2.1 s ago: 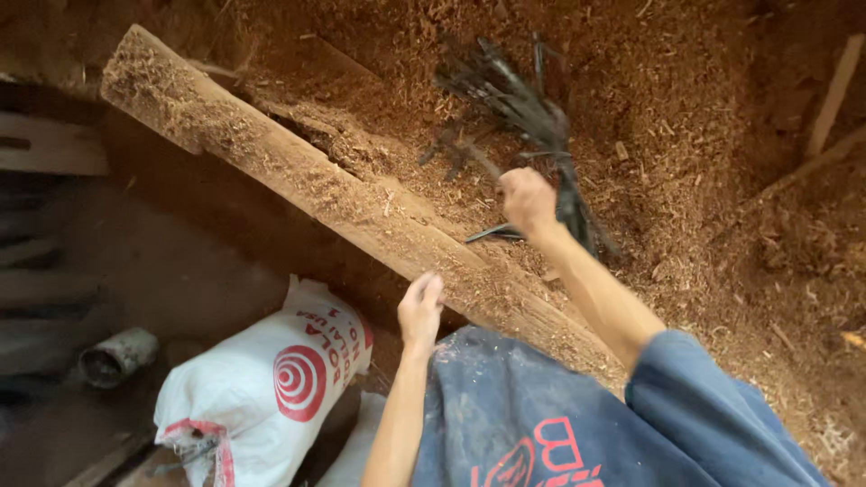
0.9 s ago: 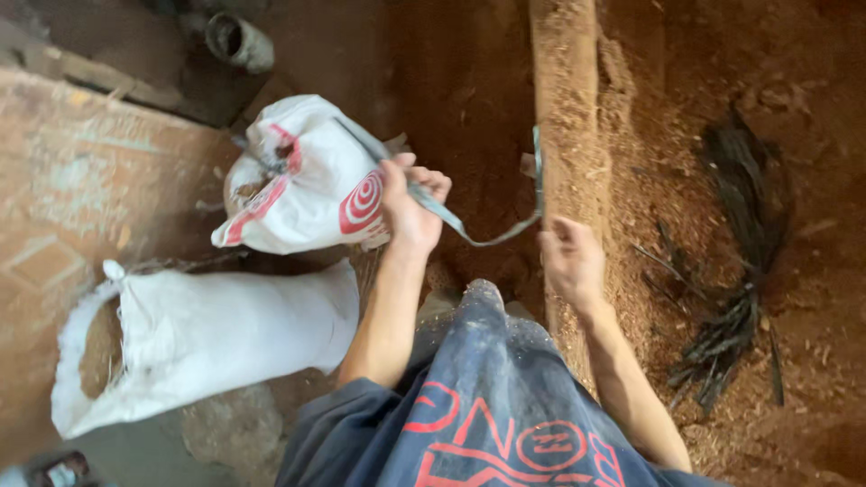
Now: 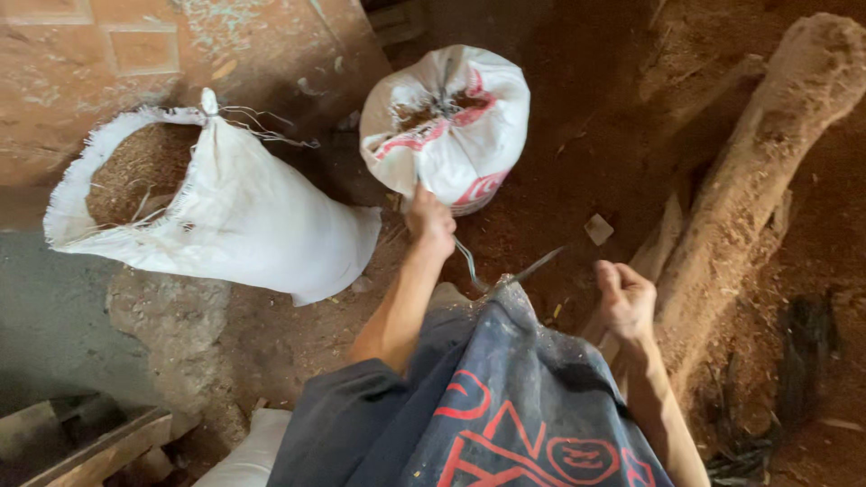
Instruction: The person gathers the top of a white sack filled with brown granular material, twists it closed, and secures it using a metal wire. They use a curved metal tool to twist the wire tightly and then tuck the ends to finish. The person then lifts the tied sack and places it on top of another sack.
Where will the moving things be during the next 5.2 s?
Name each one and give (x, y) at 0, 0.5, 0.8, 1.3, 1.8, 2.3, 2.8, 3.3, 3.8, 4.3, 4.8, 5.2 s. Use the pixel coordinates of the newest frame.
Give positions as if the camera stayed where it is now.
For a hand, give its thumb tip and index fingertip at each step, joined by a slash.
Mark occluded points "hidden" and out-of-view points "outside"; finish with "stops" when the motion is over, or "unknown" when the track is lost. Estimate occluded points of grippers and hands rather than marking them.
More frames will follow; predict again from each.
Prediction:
dark plastic tying strip: (479, 285) (454, 171) (461, 116) (534, 120) (346, 122) (360, 139) (431, 99) (367, 137) (361, 133) (360, 110) (361, 103) (377, 112)
filled white sack with red print: (445, 130) (445, 130) (445, 130) (444, 120) (449, 110) (452, 115) (458, 128) (461, 131) (457, 132) (441, 110) (446, 107) (451, 109)
left hand: (413, 180)/(421, 206) (298, 132)/(309, 154) (301, 118)/(320, 129) (358, 120)/(346, 120) (342, 120)/(341, 118) (375, 117)/(385, 121) (387, 164)/(374, 165) (372, 144)/(366, 128) (363, 140)/(360, 134) (363, 122)/(363, 126) (371, 119)/(368, 124) (373, 112)/(374, 126)
right hand: (618, 263)/(615, 277) (594, 158)/(585, 165) (640, 114)/(654, 85) (535, 58)/(532, 41) (354, 128)/(347, 110) (355, 128)/(359, 121) (429, 104)/(432, 115) (373, 134)/(370, 137) (372, 132)/(368, 135) (371, 114)/(360, 105) (363, 110)/(361, 99) (398, 107)/(400, 114)

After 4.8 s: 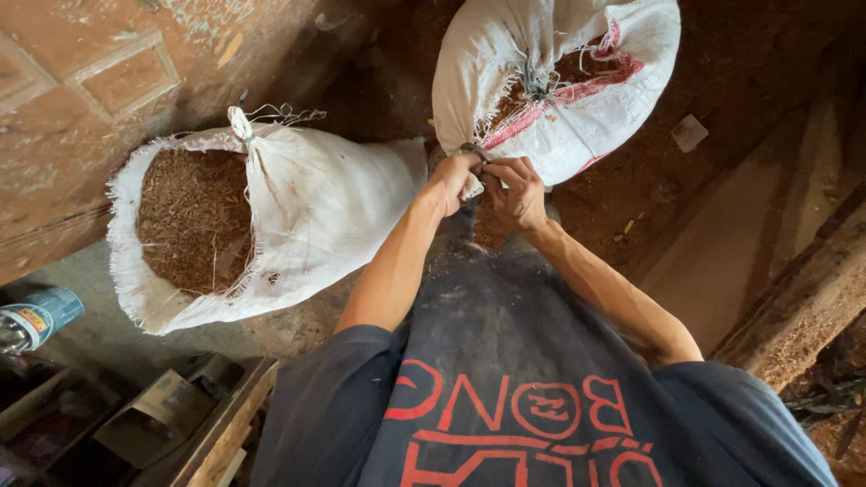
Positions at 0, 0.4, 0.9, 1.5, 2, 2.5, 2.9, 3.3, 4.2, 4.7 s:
dark plastic tying strip: (475, 152) (493, 154) (496, 158) (493, 161) (491, 152) (515, 177) (517, 191) (502, 189) (510, 187) (544, 187)
filled white sack with red print: (555, 84) (557, 80) (567, 79) (559, 79) (560, 77) (580, 91) (546, 104) (560, 109) (565, 110) (577, 84)
left hand: (480, 154)/(478, 164) (490, 158)/(488, 169) (489, 162)/(488, 151) (487, 164)/(470, 139) (476, 141)/(468, 145) (396, 126)/(397, 151) (496, 165)/(507, 173) (495, 161)/(493, 165) (505, 161)/(501, 166) (523, 166)/(528, 169)
right hand: (489, 178)/(487, 169) (525, 150)/(523, 151) (509, 150)/(508, 149) (506, 156)/(494, 162) (505, 152)/(508, 165) (529, 186)/(539, 205) (532, 196)/(532, 209) (508, 194)/(524, 219) (524, 200)/(534, 219) (569, 184)/(567, 210)

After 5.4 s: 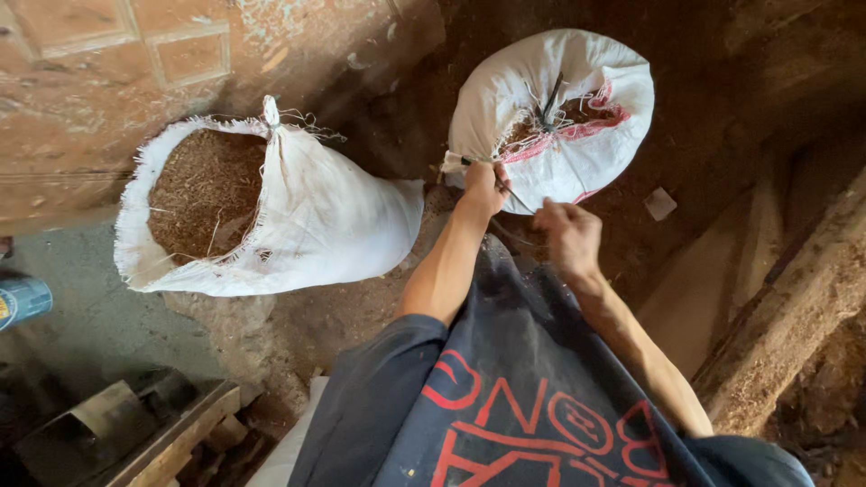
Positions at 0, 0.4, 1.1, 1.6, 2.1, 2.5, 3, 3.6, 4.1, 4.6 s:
dark plastic tying strip: (518, 202) (592, 163) (499, 176) (543, 157) (490, 196) (524, 189) (526, 193) (499, 178) (506, 228) (464, 190)
filled white sack with red print: (551, 119) (514, 107) (538, 86) (529, 88) (530, 85) (530, 81) (540, 92) (538, 83) (532, 94) (530, 92)
left hand: (486, 156)/(495, 162) (496, 151)/(499, 151) (501, 143)/(497, 99) (508, 153)/(495, 166) (498, 165)/(492, 168) (498, 169)/(499, 169) (501, 149)/(489, 149) (501, 145)/(490, 146) (480, 132)/(492, 145) (478, 142)/(476, 140)
right hand: (548, 204)/(538, 215) (762, 185)/(780, 174) (575, 174)/(554, 163) (515, 161)/(518, 163) (503, 178)/(500, 178) (504, 174)/(503, 173) (494, 159)/(491, 157) (475, 153)/(475, 142) (489, 162)/(486, 161) (480, 161)/(477, 151)

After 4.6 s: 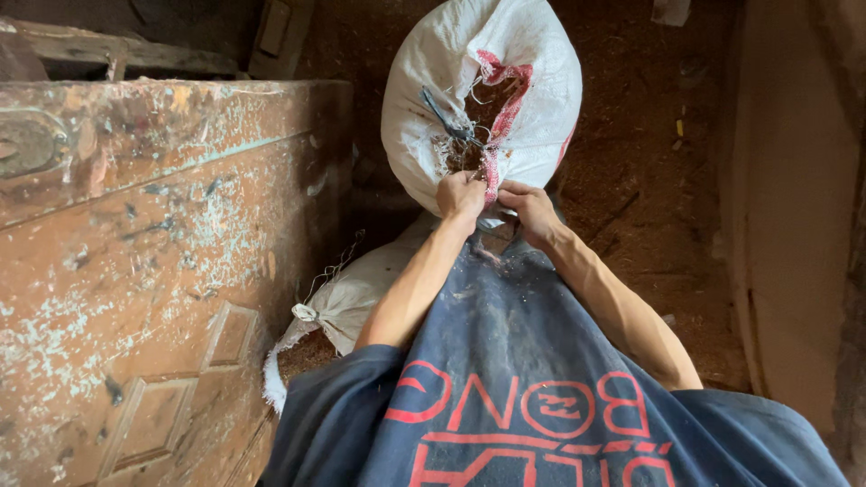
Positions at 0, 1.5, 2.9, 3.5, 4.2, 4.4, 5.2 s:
dark plastic tying strip: (511, 223) (503, 198) (420, 156) (416, 167) (446, 122) (446, 172) (474, 219)
filled white sack with red print: (482, 106) (454, 114) (469, 113) (478, 110) (470, 113) stops
left hand: (485, 181)/(481, 179) (424, 169)/(409, 166) (428, 174)/(426, 180) (432, 191)/(433, 197) (440, 166)/(430, 164) (431, 170)/(428, 169) (441, 189)/(438, 177)
right hand: (501, 192)/(490, 186) (443, 159)/(456, 130) (449, 163)/(452, 164) (448, 166)/(447, 160) (468, 156)/(467, 161) (439, 171)/(439, 169) (431, 162)/(428, 174)

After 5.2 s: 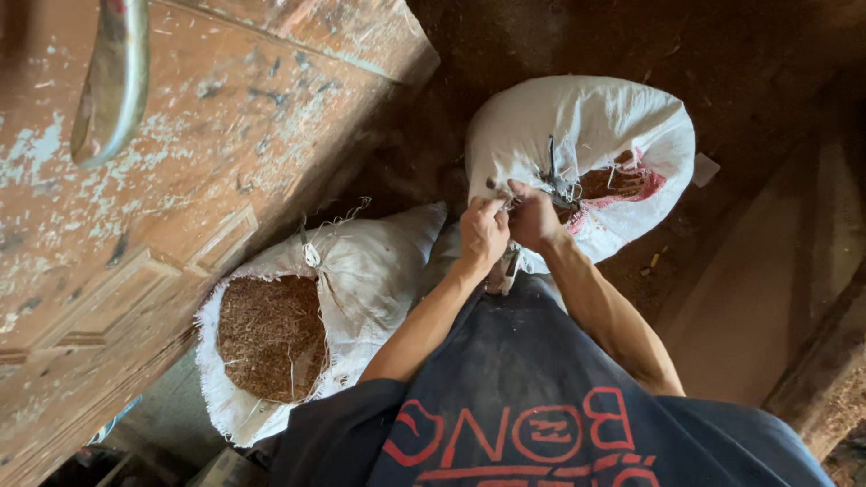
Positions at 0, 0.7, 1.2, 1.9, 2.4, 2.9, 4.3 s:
dark plastic tying strip: (511, 254) (489, 175) (482, 169) (464, 60) (553, 149) (589, 170) (504, 188)
filled white sack with red print: (579, 166) (576, 165) (573, 164) (590, 157) (602, 170) (594, 183) (589, 174)
left hand: (500, 208)/(505, 197) (480, 170)/(477, 164) (477, 166)/(473, 143) (546, 256)/(525, 197) (549, 187)/(518, 164) (552, 197)/(547, 195) (516, 197)/(493, 181)
right hand: (511, 181)/(501, 189) (497, 184)/(493, 184) (526, 183)/(527, 168) (465, 61)/(462, 74) (562, 73)/(561, 99) (632, 117)/(616, 137) (528, 212)/(528, 206)

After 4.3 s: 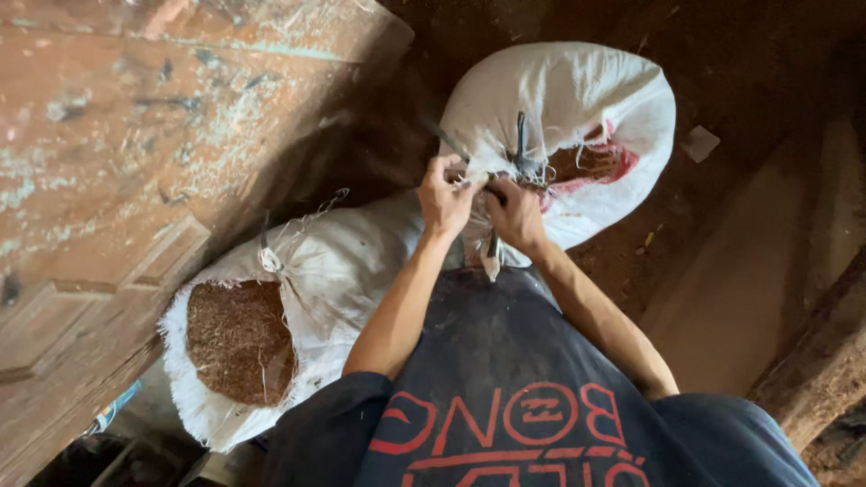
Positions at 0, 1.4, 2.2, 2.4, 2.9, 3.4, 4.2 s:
dark plastic tying strip: (467, 165) (487, 148) (475, 137) (476, 137) (589, 207) (484, 152) (477, 226)
filled white sack with red print: (558, 145) (543, 144) (541, 141) (537, 147) (534, 145) (538, 142) (541, 133)
left hand: (481, 174)/(456, 157) (443, 175)/(447, 162) (445, 168)/(443, 168) (439, 178)/(436, 176) (437, 163)/(435, 164) (444, 160)/(440, 161) (456, 183)/(459, 166)
right hand: (494, 189)/(494, 184) (482, 168)/(476, 173) (480, 161)/(471, 168) (481, 161)/(472, 168) (717, 145)/(693, 150) (497, 150)/(490, 166) (470, 155)/(451, 155)

